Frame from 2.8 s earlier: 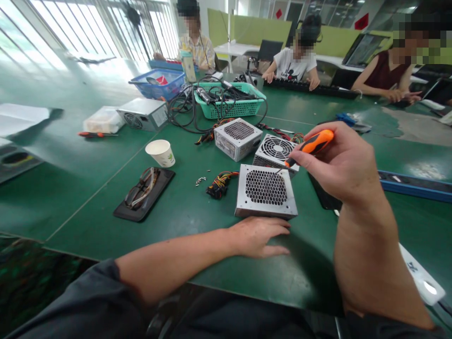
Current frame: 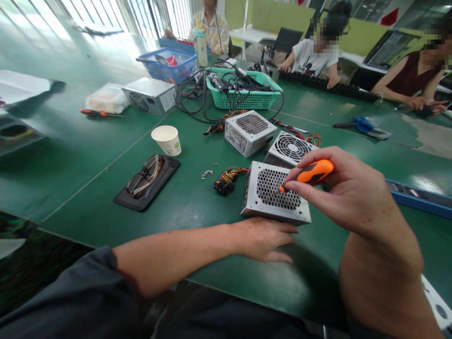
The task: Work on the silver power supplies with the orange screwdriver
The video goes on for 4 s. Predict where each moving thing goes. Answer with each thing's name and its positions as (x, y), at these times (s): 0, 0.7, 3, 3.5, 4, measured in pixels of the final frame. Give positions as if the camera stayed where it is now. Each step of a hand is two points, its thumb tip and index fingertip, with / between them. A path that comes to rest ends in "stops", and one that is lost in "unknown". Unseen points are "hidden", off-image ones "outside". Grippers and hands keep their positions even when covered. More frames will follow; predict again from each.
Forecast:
orange and black screwdriver: (308, 175) (300, 173) (323, 163) (327, 162) (330, 160)
silver power supply with round wire fan grille: (291, 151) (291, 151) (291, 151) (294, 154) (304, 153)
left hand: (294, 264)/(293, 245) (293, 264)/(292, 248) (278, 189)/(280, 180) (288, 144)/(276, 151) (300, 139)/(295, 151)
right hand: (286, 188)/(295, 169) (282, 186)/(290, 170) (313, 166)/(314, 165) unknown

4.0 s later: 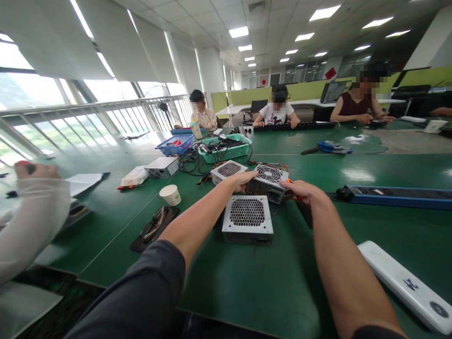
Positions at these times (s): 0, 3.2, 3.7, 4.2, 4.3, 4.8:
orange and black screwdriver: (287, 182) (297, 170) (295, 170) (276, 181) (272, 187) (275, 193)
silver power supply with round wire fan grille: (269, 181) hidden hidden (143, 196) stops
right hand: (278, 185)/(279, 186) (271, 167)/(272, 163) (271, 168)/(275, 166) (261, 184)/(267, 185) (259, 189)/(264, 191) (263, 196)/(268, 200)

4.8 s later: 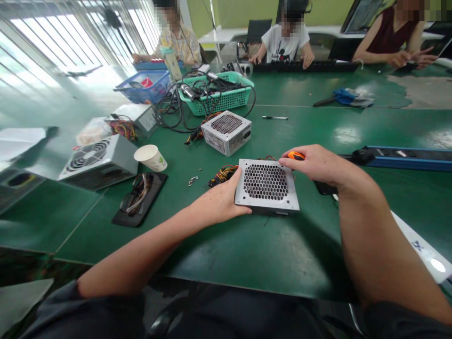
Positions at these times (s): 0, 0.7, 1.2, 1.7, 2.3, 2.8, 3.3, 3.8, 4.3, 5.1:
orange and black screwdriver: (295, 156) (281, 142) (262, 158) (255, 173) (272, 178) (279, 159) (265, 161) (257, 168) (251, 184) (257, 171)
left hand: (250, 215)/(245, 166) (249, 215)/(257, 179) (247, 213)/(254, 178) (249, 212)/(256, 183) (248, 213)/(256, 180) (248, 213)/(256, 180) (248, 212)/(256, 177) (248, 212)/(257, 181) (247, 212)/(254, 187) (249, 211)/(257, 182)
right hand: (279, 160)/(282, 164) (264, 149)/(266, 145) (250, 175)/(254, 148) (246, 184)/(242, 168) (262, 189)/(264, 177) (266, 173)/(272, 153) (251, 174)/(254, 154) (246, 181)/(246, 163) (244, 196)/(229, 183) (248, 183)/(237, 156)

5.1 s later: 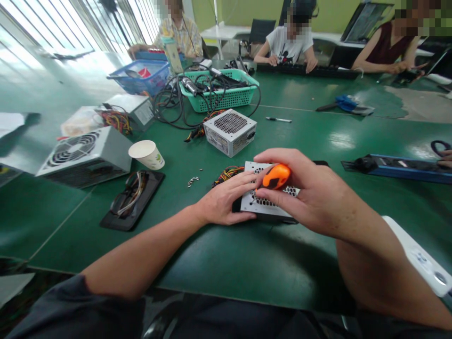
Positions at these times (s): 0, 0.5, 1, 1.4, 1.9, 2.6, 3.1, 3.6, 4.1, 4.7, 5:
orange and black screwdriver: (273, 179) (270, 177) (271, 176) (315, 156) (334, 177) (332, 162) (321, 172) (309, 177) (345, 187) (331, 120) (317, 125)
silver power supply with honeycomb vent: (273, 192) (272, 192) (273, 191) (274, 191) (274, 189) (272, 182) stops
left hand: (254, 219)/(266, 187) (253, 219)/(264, 187) (253, 219)/(265, 183) (252, 217)/(263, 186) (256, 213)/(268, 186) (254, 204)/(261, 175) (251, 205)/(257, 175) stops
right hand: (262, 191)/(253, 161) (259, 190)/(254, 163) (261, 190)/(260, 170) (300, 169)/(304, 151) (321, 191)/(322, 180) (319, 174)/(323, 157) (309, 182)/(311, 165) (302, 186)/(301, 171) (332, 198)/(327, 186) (318, 129)/(335, 102) (307, 132)/(318, 110)

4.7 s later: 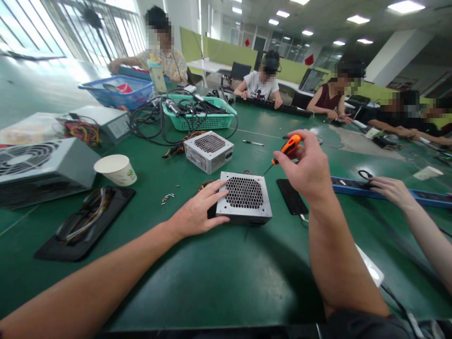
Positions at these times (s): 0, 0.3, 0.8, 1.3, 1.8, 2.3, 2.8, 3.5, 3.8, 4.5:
orange and black screwdriver: (285, 150) (278, 152) (272, 156) (267, 158) (270, 157) (276, 154) (274, 156) (269, 159) (268, 159) hidden
right hand: (277, 156)/(287, 138) (271, 157)/(278, 142) (265, 161)/(269, 145) (262, 166)/(262, 151) (265, 165)/(265, 148) (270, 162)/(272, 144) (268, 163)/(270, 145) (263, 166)/(265, 147) (263, 167)/(264, 148) unknown

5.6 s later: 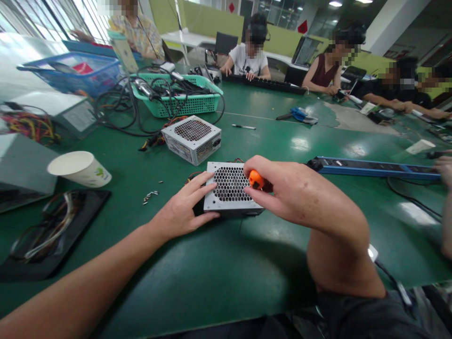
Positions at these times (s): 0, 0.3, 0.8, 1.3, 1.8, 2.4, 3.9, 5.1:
orange and black screwdriver: (256, 180) (266, 179) (278, 176) (279, 175) (280, 172) (280, 167) (252, 152) (226, 163)
right hand: (250, 191)/(245, 181) (256, 192)/(255, 182) (269, 187)/(269, 177) (270, 186)/(272, 175) (271, 183)/(274, 168) (267, 179)/(271, 160) (238, 165)/(250, 135) (217, 173)/(219, 135)

